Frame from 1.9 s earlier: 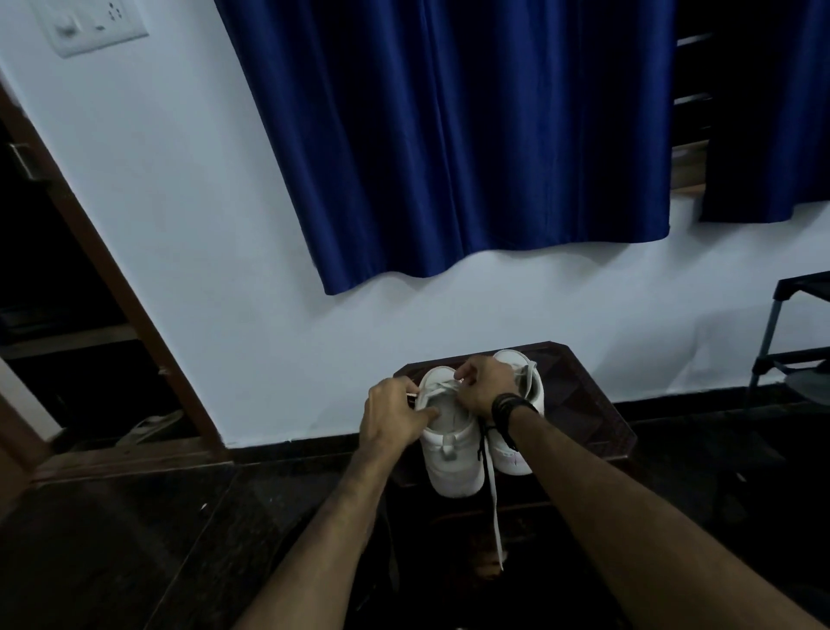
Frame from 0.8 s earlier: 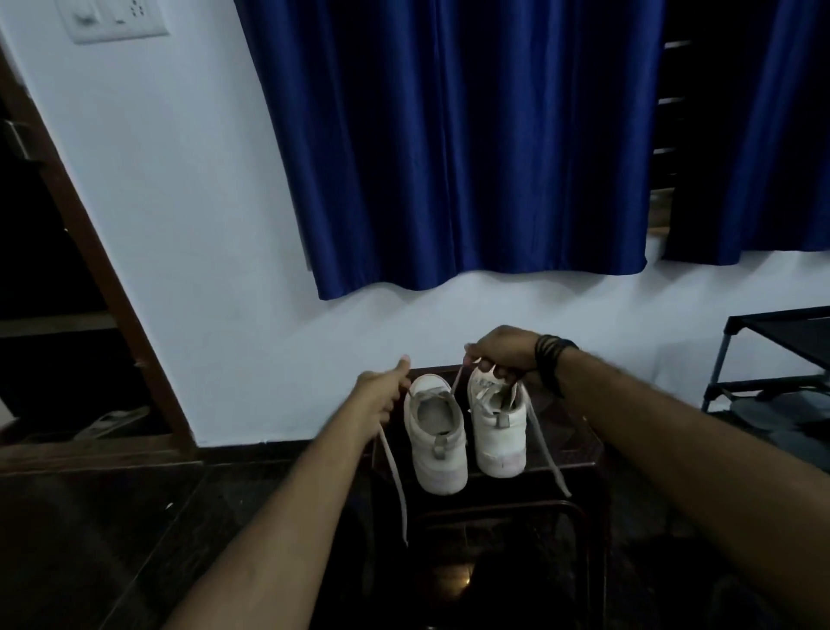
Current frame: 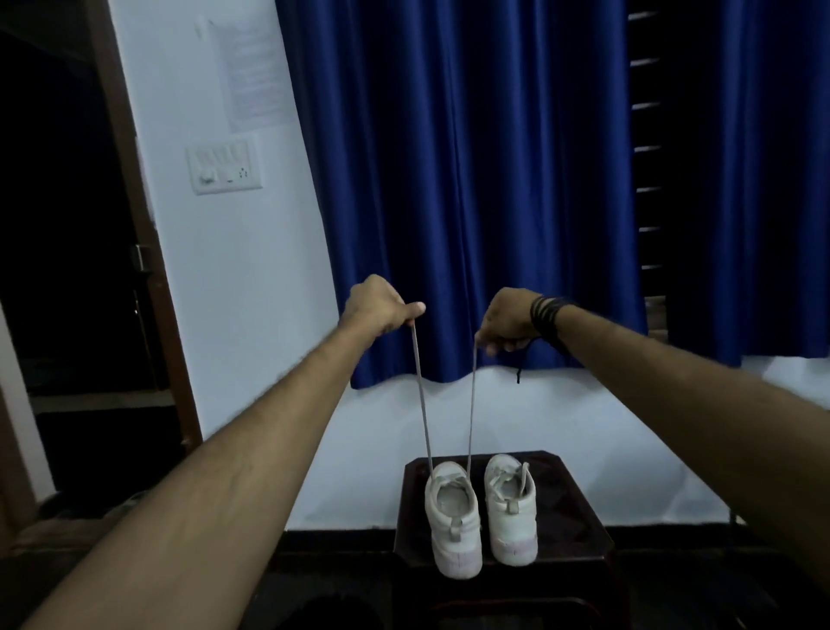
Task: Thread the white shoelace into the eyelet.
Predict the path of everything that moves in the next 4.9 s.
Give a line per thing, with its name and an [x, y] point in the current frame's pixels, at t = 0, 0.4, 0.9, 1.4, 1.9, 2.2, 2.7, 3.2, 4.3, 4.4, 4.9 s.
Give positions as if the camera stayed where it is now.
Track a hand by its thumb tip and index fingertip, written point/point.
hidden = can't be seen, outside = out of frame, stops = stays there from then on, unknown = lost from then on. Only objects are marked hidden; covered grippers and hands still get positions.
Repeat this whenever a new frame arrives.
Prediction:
white shoelace: [471, 413] [470, 400] [469, 384] [463, 381] [461, 377] [458, 374] [448, 377] [449, 372] [435, 378] [428, 385] [451, 412]
left hand: [424, 305]/[409, 321] [441, 311]/[437, 313] [461, 291]/[459, 297] [452, 285]/[457, 291] [465, 313]/[462, 319] [453, 291]/[462, 303] [440, 287]/[451, 300] [440, 272]/[449, 285] [404, 307]/[415, 318] [382, 319]/[393, 329] [425, 469]/[433, 471]
right hand: [476, 338]/[481, 347] [478, 293]/[475, 303] [469, 288]/[463, 272] [460, 281]/[456, 252] [453, 271]/[451, 270] [445, 264]/[441, 261] [424, 502]/[426, 478] [453, 517]/[443, 481] [444, 426]/[452, 441] [457, 421]/[452, 438] [453, 388]/[445, 401]

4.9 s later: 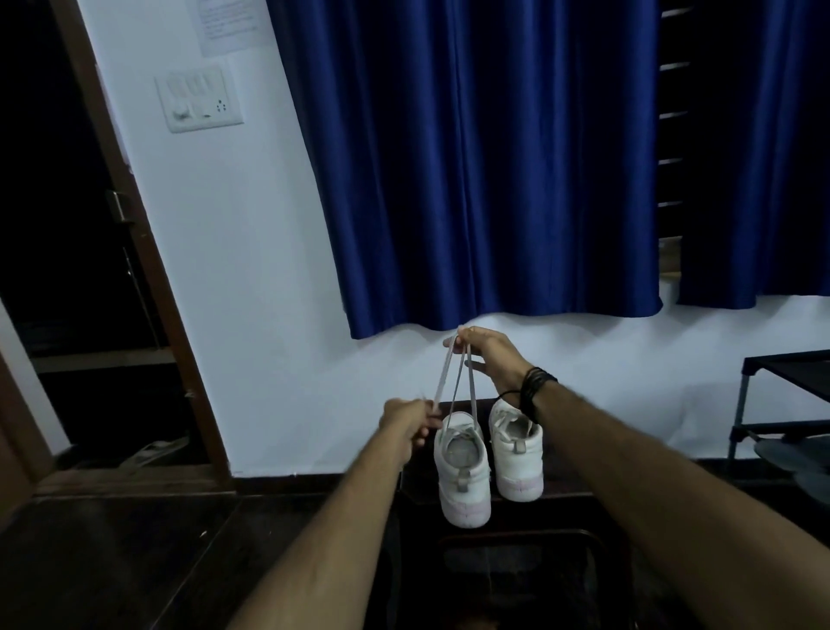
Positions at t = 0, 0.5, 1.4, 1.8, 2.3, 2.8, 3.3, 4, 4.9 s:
white shoelace: [456, 356] [459, 379] [462, 427] [468, 439] hidden hidden hidden [454, 439] [466, 435]
left hand: [431, 414]/[438, 416] [444, 356]/[477, 373] [467, 417]/[460, 422] [460, 432]/[465, 427] [454, 440]/[467, 440] [463, 432]/[463, 437] [448, 450]/[441, 456] [450, 440]/[453, 449] [495, 475]/[471, 471]
right hand: [459, 331]/[450, 345] [440, 336]/[446, 346] [461, 415]/[468, 422] [476, 430]/[471, 434] [466, 444]/[464, 436] [473, 439]/[476, 432] [457, 430]/[455, 408] [471, 438]/[469, 407] [505, 441]/[512, 433]

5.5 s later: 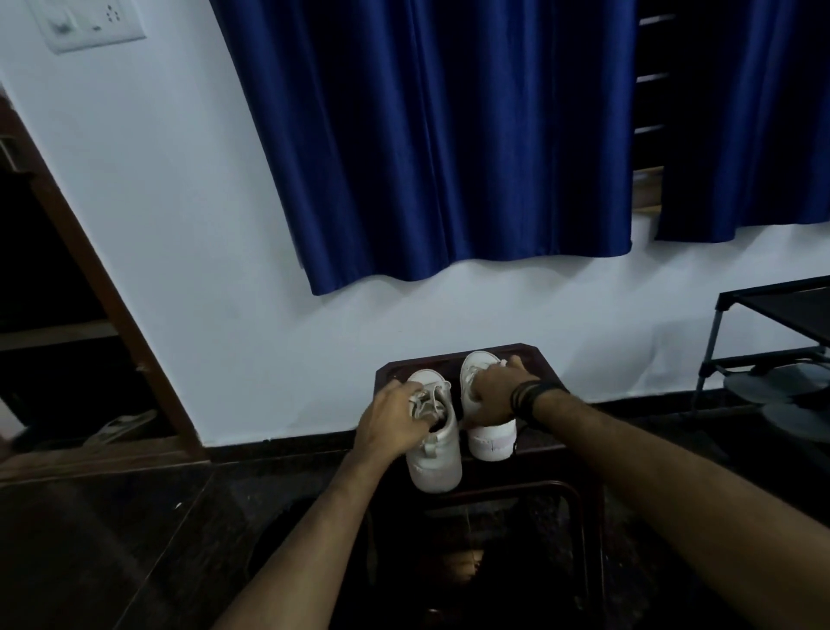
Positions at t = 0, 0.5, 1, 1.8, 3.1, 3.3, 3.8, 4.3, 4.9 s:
white sneaker: [434, 433] [434, 435] [435, 438] [437, 435] [433, 425] [418, 414] stops
white shoelace: [427, 404] [423, 402] [415, 407] [416, 402] [431, 393] [420, 389] stops
left hand: [434, 411]/[421, 386] [411, 416]/[416, 420] [408, 408]/[415, 409] [416, 411]/[411, 410] [442, 399]/[440, 384] [510, 391]/[480, 391] [513, 391]/[481, 391] [470, 363]/[473, 372] [478, 384]/[478, 398]
right hand: [460, 420]/[484, 400] [446, 378]/[443, 380] [420, 388]/[412, 392] [428, 389]/[414, 395] [483, 356]/[503, 349] [499, 364]/[511, 360] [503, 364]/[493, 351] [501, 366]/[493, 373] [491, 371]/[482, 369]

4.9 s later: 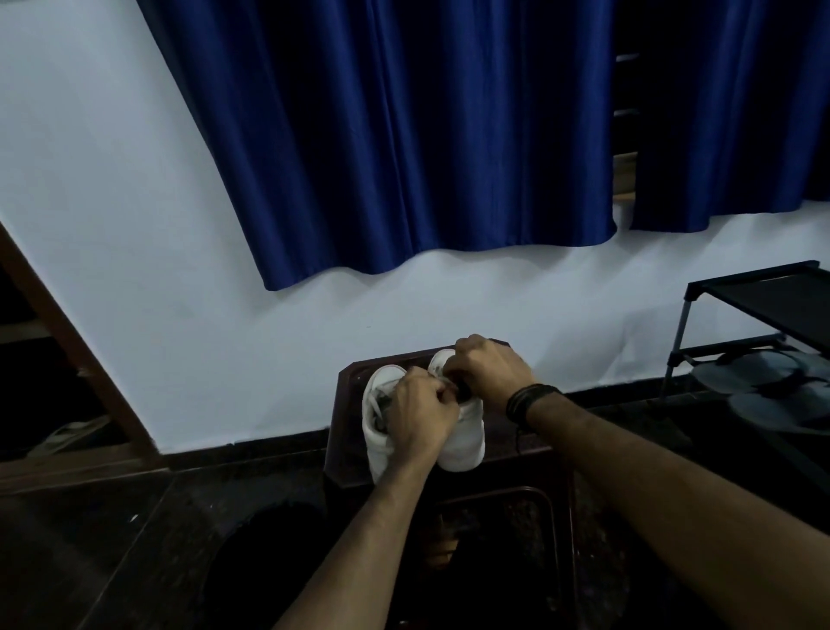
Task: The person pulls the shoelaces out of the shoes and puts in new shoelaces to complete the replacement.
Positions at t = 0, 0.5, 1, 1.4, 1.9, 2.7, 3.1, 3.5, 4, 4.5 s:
white sneaker: [381, 423] [381, 423] [381, 423] [381, 423] [391, 418] [397, 407] [549, 309] outside outside outside
white sneaker: [460, 416] [456, 413] [456, 411] [452, 412] [447, 406] [446, 394] [625, 290] outside outside outside
white shoelace: [381, 399] [381, 399] [381, 399] [381, 399] [384, 392] [393, 385] [551, 286] outside outside outside
left hand: [444, 388]/[444, 404] [465, 411]/[441, 422] [467, 411]/[432, 425] [464, 406]/[437, 424] [426, 451]/[406, 425] [416, 446]/[419, 423] [547, 371]/[567, 355] outside outside outside
right hand: [458, 374]/[449, 372] [464, 387]/[461, 384] [465, 395]/[465, 390] [450, 395]/[440, 391] [442, 415]/[454, 410] [448, 427]/[441, 403] [598, 346]/[599, 333] outside outside outside

